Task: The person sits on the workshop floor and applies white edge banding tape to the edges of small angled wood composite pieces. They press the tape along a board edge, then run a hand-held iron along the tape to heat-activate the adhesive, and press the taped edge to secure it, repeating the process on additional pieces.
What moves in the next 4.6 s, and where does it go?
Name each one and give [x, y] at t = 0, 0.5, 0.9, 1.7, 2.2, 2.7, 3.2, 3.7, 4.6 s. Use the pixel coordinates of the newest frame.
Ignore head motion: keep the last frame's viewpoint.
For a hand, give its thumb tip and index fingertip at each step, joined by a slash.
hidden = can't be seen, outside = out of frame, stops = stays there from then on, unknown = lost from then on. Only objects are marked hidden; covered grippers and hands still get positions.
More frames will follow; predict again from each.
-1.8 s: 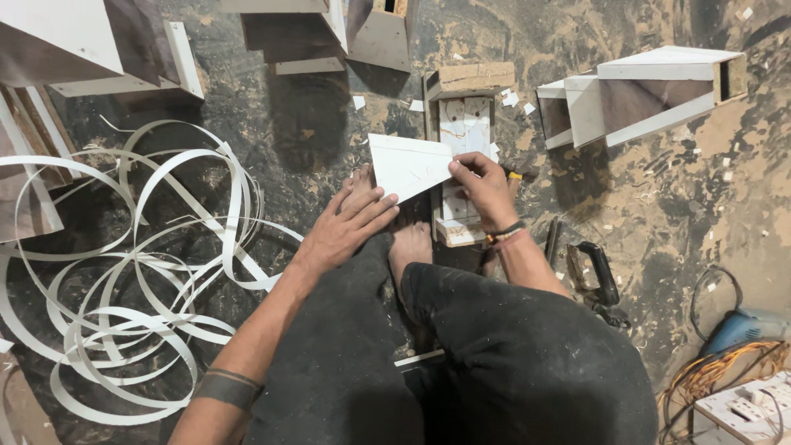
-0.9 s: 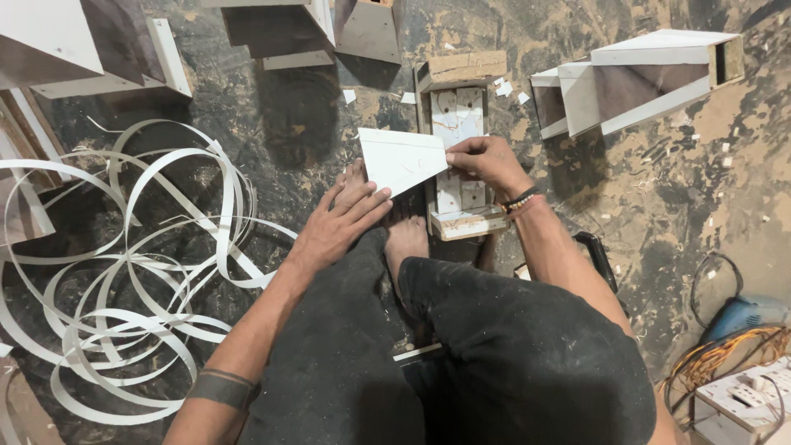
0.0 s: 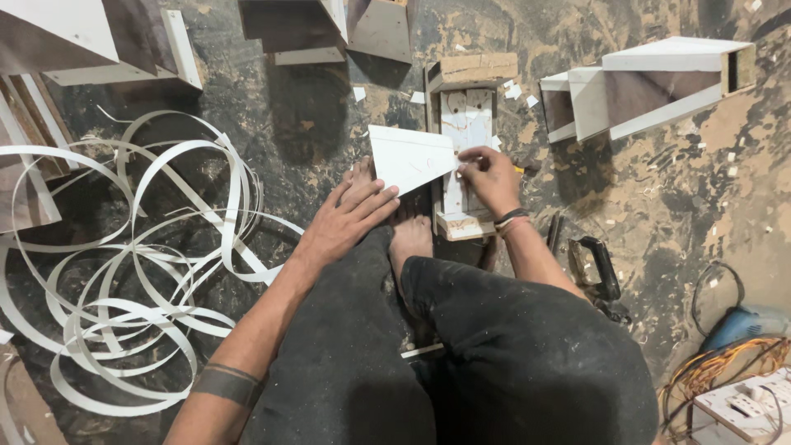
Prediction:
angled wood piece with white and brown faces: [408, 157] [404, 160] [404, 161] [416, 174] [406, 167] [409, 168] [398, 172] [409, 177] [412, 179]
long white edge banding strip: [250, 257] [250, 257] [250, 257] [250, 257] [250, 257] [249, 230] [265, 215] [297, 176] [308, 145]
left hand: [369, 222]/[396, 200] [382, 216]/[395, 189] [377, 202]/[364, 172] [367, 198]/[372, 190] [369, 169]/[368, 143] [268, 193]/[247, 185] [328, 159]/[331, 131] [379, 176]/[390, 155] [392, 156]/[401, 145]
right hand: [464, 170]/[464, 161] [446, 161]/[450, 162] [450, 158]/[444, 155] [457, 194]/[461, 181] [448, 156]/[443, 157] [448, 155]/[444, 155] [421, 174]/[419, 149] [454, 156]/[456, 161] [444, 159]/[445, 146]

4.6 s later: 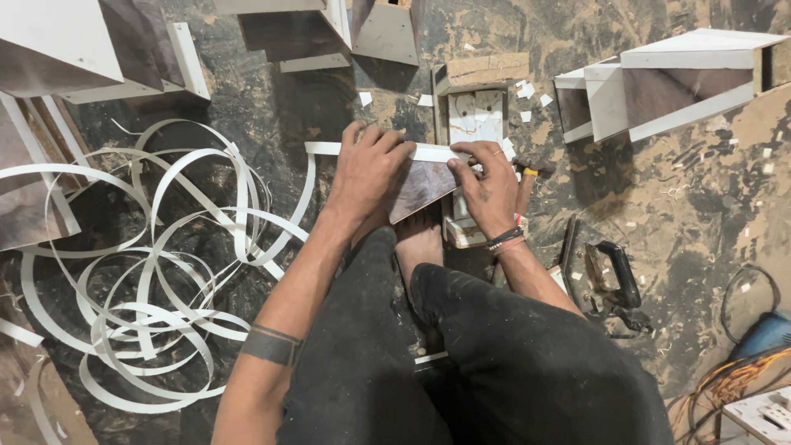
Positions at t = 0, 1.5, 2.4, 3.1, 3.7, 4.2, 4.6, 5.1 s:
angled wood piece with white and brown faces: [421, 182] [426, 182] [401, 193] stops
long white edge banding strip: [315, 152] [316, 152] [289, 220] [291, 235] [301, 224] [302, 211] [282, 245] [310, 202]
clothes iron with black handle: [606, 274] [485, 170] [418, 157] [414, 156] [411, 156] stops
left hand: [401, 159]/[410, 147] [410, 152]/[420, 146] [379, 144]/[376, 124] [383, 141]/[377, 137] [386, 139]/[378, 134] [389, 146]/[386, 122] [333, 178]/[324, 148] [364, 149]/[363, 134]
right hand: [454, 162]/[455, 148] [489, 137]/[508, 137] [412, 120]/[438, 120] stops

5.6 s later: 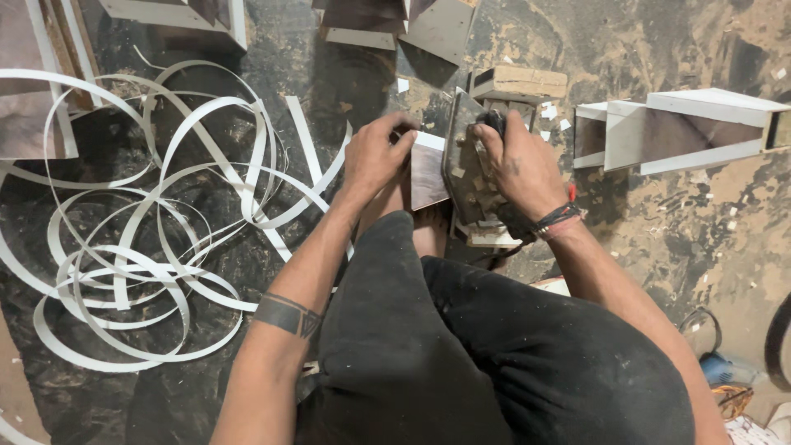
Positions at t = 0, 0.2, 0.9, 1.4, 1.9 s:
angled wood piece with white and brown faces: [428, 172] [436, 170] [449, 173] [448, 173] [441, 178]
clothes iron with black handle: [480, 163] [507, 173] [583, 271] [603, 287] [603, 287]
left hand: [413, 134]/[414, 125] [412, 134]/[413, 124] [423, 157]/[437, 141] [431, 153]/[437, 137] [433, 154]/[438, 140]
right hand: [480, 130]/[505, 132] [506, 140]/[531, 139] [582, 254]/[588, 257] [510, 194]/[521, 175] [471, 159]/[472, 149]

